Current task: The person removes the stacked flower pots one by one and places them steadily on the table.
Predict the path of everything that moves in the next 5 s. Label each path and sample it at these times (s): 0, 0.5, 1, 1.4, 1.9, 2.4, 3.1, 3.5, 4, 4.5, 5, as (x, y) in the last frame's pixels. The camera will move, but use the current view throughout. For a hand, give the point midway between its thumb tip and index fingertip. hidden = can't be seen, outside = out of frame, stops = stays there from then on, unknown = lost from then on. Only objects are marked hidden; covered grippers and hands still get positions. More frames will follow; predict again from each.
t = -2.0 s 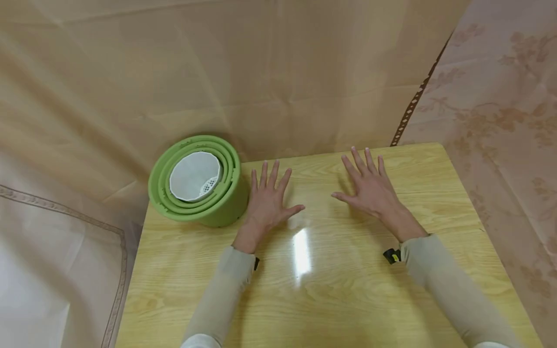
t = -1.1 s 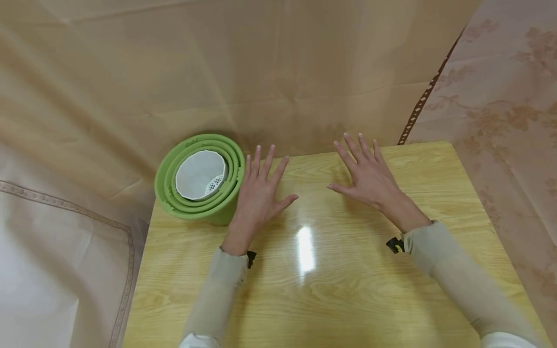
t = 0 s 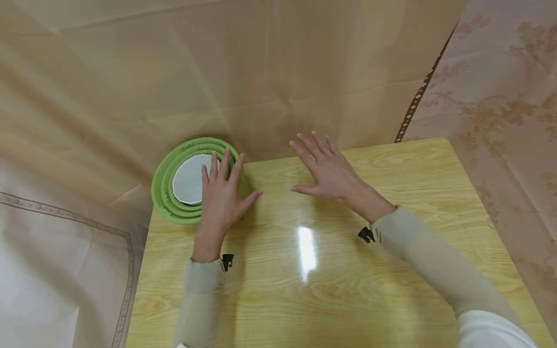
left hand: (254, 173) (235, 176) (217, 184) (199, 187) (185, 191) (179, 191) (172, 192) (173, 193) (170, 194) stops

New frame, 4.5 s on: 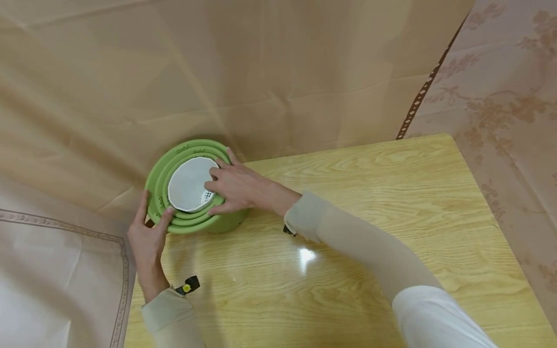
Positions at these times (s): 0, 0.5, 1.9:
right hand: (212, 203) (211, 201) (200, 192)

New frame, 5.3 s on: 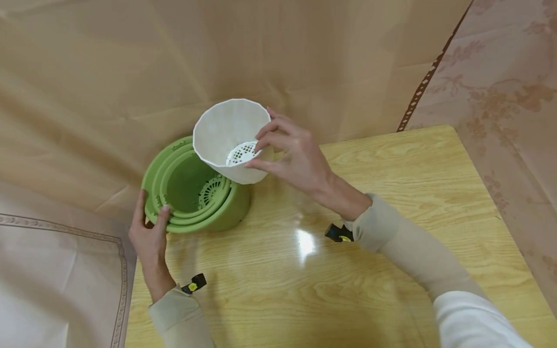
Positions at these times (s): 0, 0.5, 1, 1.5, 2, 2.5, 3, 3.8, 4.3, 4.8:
white plastic flower pot: (233, 140) (253, 133) (266, 133) (287, 139) (300, 139) (319, 139) (334, 137) (361, 140) (374, 139) (380, 140)
right hand: (255, 161) (273, 155) (285, 154) (304, 158) (317, 158) (334, 156) (349, 157) (374, 159) (384, 159) (389, 158)

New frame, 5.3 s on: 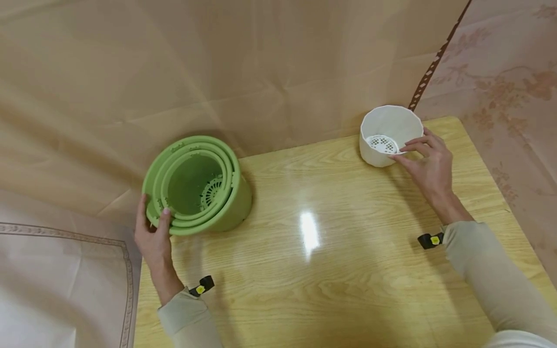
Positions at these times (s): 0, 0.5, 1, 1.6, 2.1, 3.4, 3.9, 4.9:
right hand: (399, 154) (404, 154) (409, 152) (406, 150) (395, 141) (320, 142) (291, 150) (243, 177)

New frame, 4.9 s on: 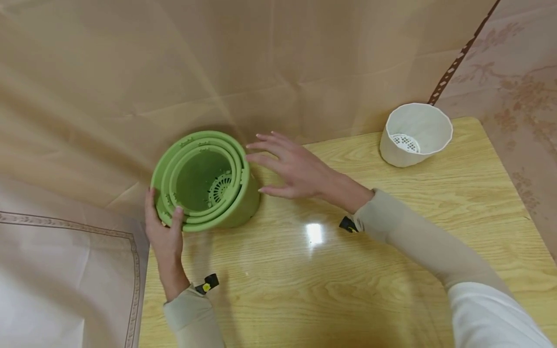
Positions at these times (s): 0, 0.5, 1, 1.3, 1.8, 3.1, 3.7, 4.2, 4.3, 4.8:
right hand: (253, 176) (239, 185) (234, 187) (230, 187) (226, 188) (229, 196) stops

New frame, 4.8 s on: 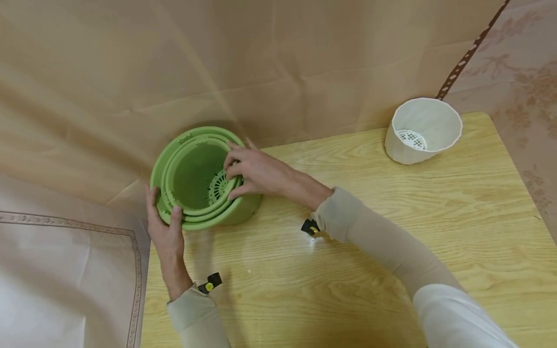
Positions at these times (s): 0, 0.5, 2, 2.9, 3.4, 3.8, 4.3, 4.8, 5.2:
small green plastic flower pot: (201, 177) (199, 174) (187, 165) (181, 154) (174, 152) (179, 146) (193, 137) (212, 125) (223, 120)
right hand: (231, 192) (228, 189) (218, 181) (213, 175) (210, 171) (214, 168) (227, 159) (246, 148) (257, 141)

